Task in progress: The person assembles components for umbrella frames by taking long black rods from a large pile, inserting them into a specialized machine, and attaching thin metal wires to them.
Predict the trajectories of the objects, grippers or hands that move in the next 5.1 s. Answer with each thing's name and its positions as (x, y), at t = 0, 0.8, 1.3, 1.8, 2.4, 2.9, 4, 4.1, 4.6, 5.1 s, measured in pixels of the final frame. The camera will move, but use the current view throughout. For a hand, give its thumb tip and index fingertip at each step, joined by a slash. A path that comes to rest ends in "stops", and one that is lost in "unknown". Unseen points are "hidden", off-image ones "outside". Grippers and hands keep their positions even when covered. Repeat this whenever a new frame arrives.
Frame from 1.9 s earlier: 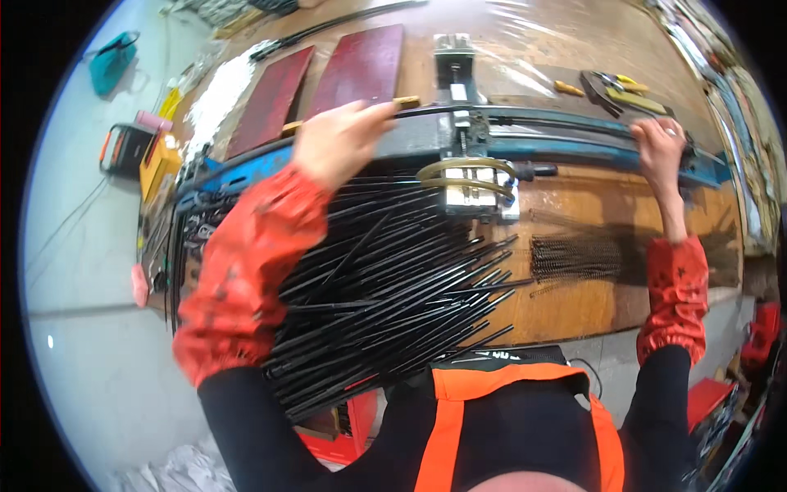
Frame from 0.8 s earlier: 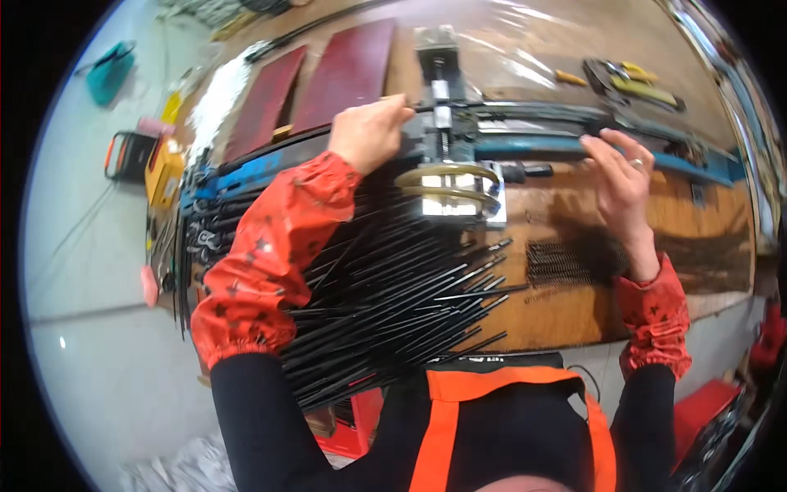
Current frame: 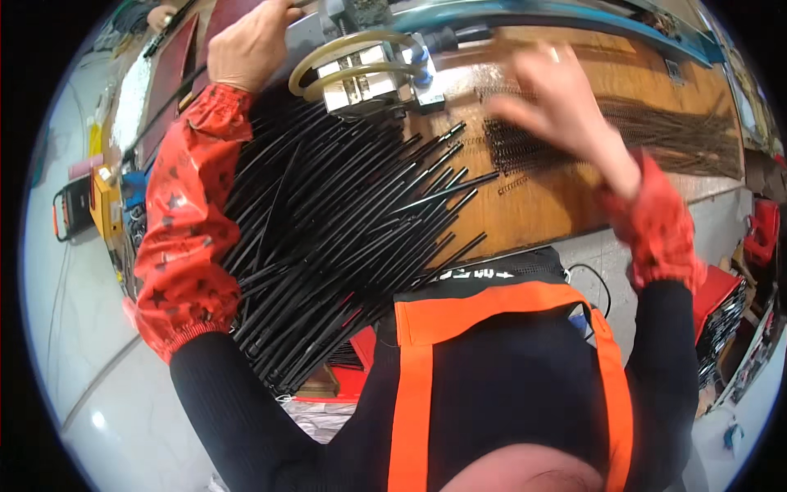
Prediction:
black umbrella shaft rod: hidden (326, 247) hidden hidden hidden hidden (516, 14) (477, 25) (436, 9) (439, 13)
long thin coil spring: hidden (589, 143) hidden hidden hidden (661, 101) (658, 69) (654, 79) (662, 90) (671, 111)
left hand: (286, 13)/(284, 6) (366, 210)/(355, 203) (357, 219)/(352, 185) (415, 180)/(407, 167) (414, 173)/(403, 163) (452, 38)/(508, 1) (497, 22)/(542, 13) (454, 45)/(483, 19) (415, 49)/(458, 13) (412, 43)/(443, 3)
right hand: (500, 102)/(516, 79) (490, 145)/(485, 135) (463, 172)/(458, 166) (476, 154)/(471, 143) (477, 173)/(475, 149) (645, 94)/(656, 77) (641, 69)/(653, 52) (592, 59)/(608, 33) (624, 79)/(624, 62) (636, 100)/(630, 71)

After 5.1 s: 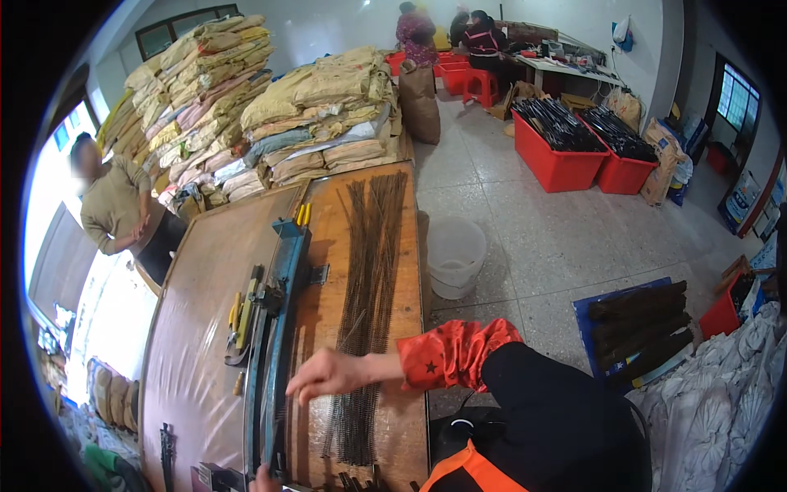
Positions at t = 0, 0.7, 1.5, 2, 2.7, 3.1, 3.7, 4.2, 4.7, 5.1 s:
black umbrella shaft rod: (267, 470) (251, 480) (259, 482) outside outside outside outside outside outside outside
long thin coil spring: (314, 363) (325, 356) (323, 366) (168, 397) outside hidden hidden hidden hidden hidden
black machine lever handle: hidden hidden hidden hidden (275, 480) (275, 480) (275, 480) (275, 480) (279, 469) (281, 463)
left hand: (280, 486)/(262, 467) outside/(255, 486) outside/(259, 484) outside outside outside outside outside outside outside
right hand: (305, 404)/(292, 395) (377, 355)/(371, 348) (374, 381)/(369, 377) (227, 456)/(226, 452) outside/(238, 491) (252, 344)/(248, 343) (257, 337)/(255, 331) (274, 408)/(259, 412) (295, 448)/(285, 451) (375, 456)/(355, 450)

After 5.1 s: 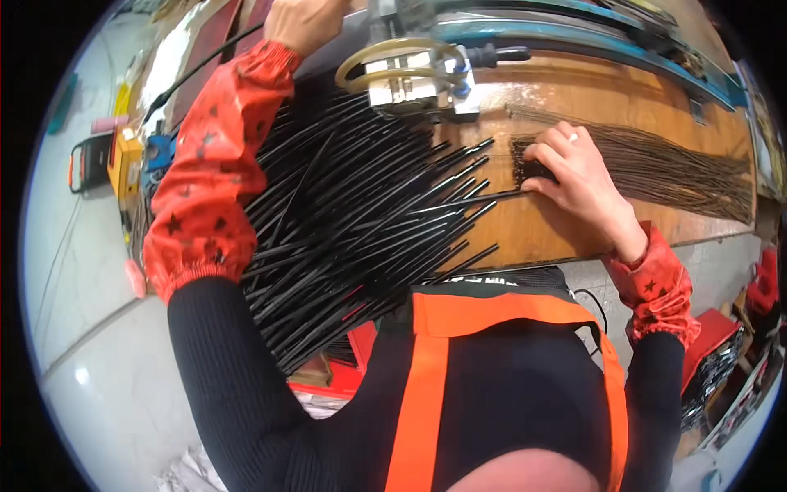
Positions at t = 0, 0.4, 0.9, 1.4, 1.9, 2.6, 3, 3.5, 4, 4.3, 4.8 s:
black umbrella shaft rod: hidden hidden hidden (425, 175) (511, 13) (588, 38) (589, 36) (579, 43) (556, 39) (519, 21) (493, 19)
long thin coil spring: (621, 166) (609, 154) (632, 157) (650, 160) (682, 106) (722, 134) (725, 144) (711, 137) (703, 122) (680, 100) (641, 68)
left hand: outside (280, 28)/(286, 12) (383, 185)/(378, 185) (454, 175)/(453, 164) (535, 35)/(578, 21) (600, 73)/(617, 58) (596, 63)/(630, 47) (587, 75)/(613, 58) (574, 62)/(599, 54) (532, 39)/(561, 31) (533, 31)/(559, 14)
right hand: (526, 187)/(534, 159) (528, 156)/(539, 146) (526, 146)/(524, 145) (527, 164)/(525, 151) (667, 108)/(681, 91) (732, 127)/(732, 128) (740, 142)/(744, 145) (718, 129)/(722, 129) (682, 104)/(694, 93) (678, 94)/(680, 100) (621, 119)/(626, 100)

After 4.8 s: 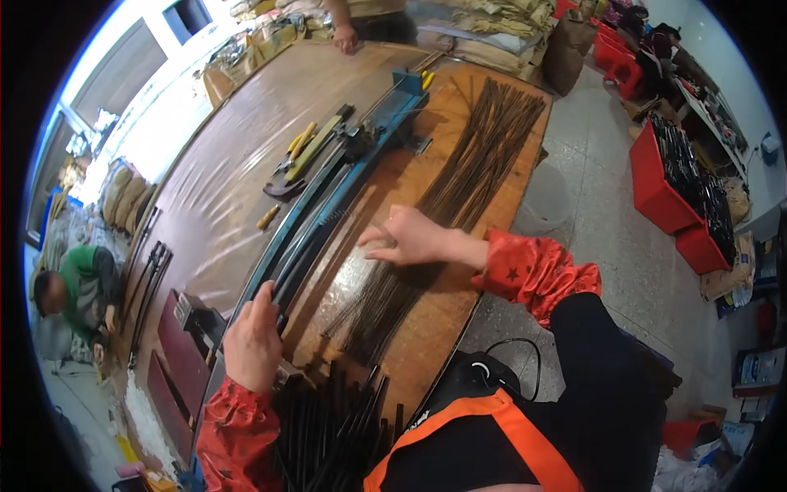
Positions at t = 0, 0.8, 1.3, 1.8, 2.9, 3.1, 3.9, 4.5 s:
black umbrella shaft rod: (252, 332) (267, 394) (236, 406) (229, 442) (175, 445) (166, 447) (186, 462) (198, 407)
long thin coil spring: (344, 212) (425, 198) (338, 227) hidden (197, 301) (186, 307) (150, 327) hidden
left hand: (271, 311)/(267, 285) (295, 380)/(293, 354) (249, 385)/(242, 360) (234, 436)/(224, 417) (171, 437)/(155, 417) (161, 431)/(145, 411) (188, 452)/(172, 440) (219, 359)/(213, 350)
right hand: (372, 258)/(363, 241) (398, 112)/(414, 107) (373, 186)/(367, 173) (261, 363)/(265, 357) (295, 286)/(293, 281) (276, 276)/(281, 275) (215, 354)/(216, 344) (319, 179)/(319, 176)

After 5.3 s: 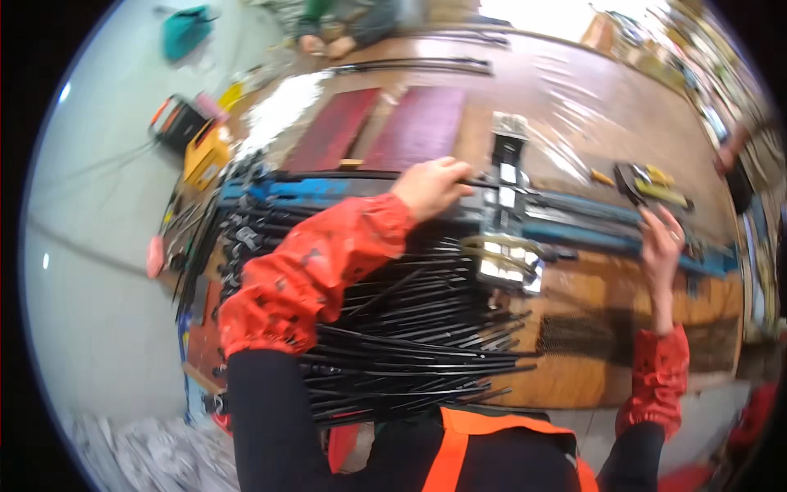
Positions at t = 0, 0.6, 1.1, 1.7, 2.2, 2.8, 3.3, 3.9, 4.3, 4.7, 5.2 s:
black umbrella shaft rod: (387, 176) (403, 178) (364, 151) hidden hidden hidden hidden hidden hidden hidden hidden
black umbrella shaft rod: hidden hidden hidden (403, 351) (419, 327) (464, 321) (488, 313) (591, 266) (589, 266) (569, 250) (512, 229)
long thin coil spring: hidden hidden (616, 314) (615, 319) (619, 325) (645, 344) (651, 343) (694, 336) (687, 319) (670, 305) (646, 287)
left hand: (469, 189)/(463, 177) (465, 186)/(462, 179) (406, 155)/(411, 148) (479, 351)/(473, 344) (484, 330)/(483, 322) (488, 334)/(494, 324) (530, 333)/(544, 321) (606, 290)/(632, 282) (598, 285)/(625, 277) (587, 271)/(595, 265) (542, 252)/(555, 244)
right hand: (644, 228)/(644, 213) (564, 268)/(564, 253) (542, 290)/(556, 287) (552, 296)/(556, 289) (545, 324)/(540, 311) (561, 348)/(566, 331) (559, 347)/(573, 317) (696, 322)/(709, 315) (692, 303)/(701, 298) (657, 333)/(686, 291) (639, 292)/(644, 289)

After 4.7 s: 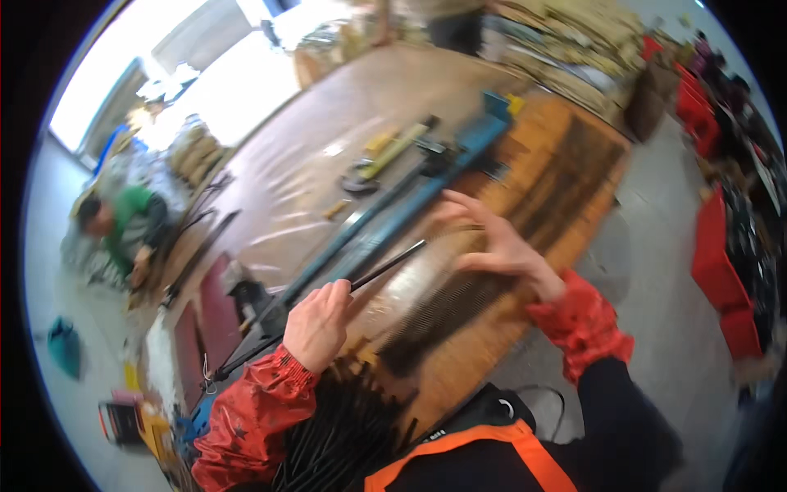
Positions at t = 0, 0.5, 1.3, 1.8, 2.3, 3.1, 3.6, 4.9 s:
black umbrella shaft rod: (310, 314) (284, 333) (294, 352) (207, 359) (187, 405) (196, 403) (223, 373) (232, 354)
long thin coil spring: (463, 219) (426, 237) (438, 256) (304, 231) (235, 263) (195, 274) hidden hidden
left hand: (342, 305)/(342, 295) (321, 318)/(321, 306) (310, 344)/(319, 322) (213, 335)/(208, 323) (191, 392)/(183, 384) (200, 385)/(193, 379) (244, 353)/(240, 341) (262, 320)/(259, 324)
right hand: (455, 263)/(446, 202) (425, 247)/(425, 240) (386, 292)/(376, 276) (401, 238)/(393, 228) (244, 304)/(240, 296) (255, 327)/(258, 322) (376, 192)/(371, 190) (366, 287)/(353, 276)

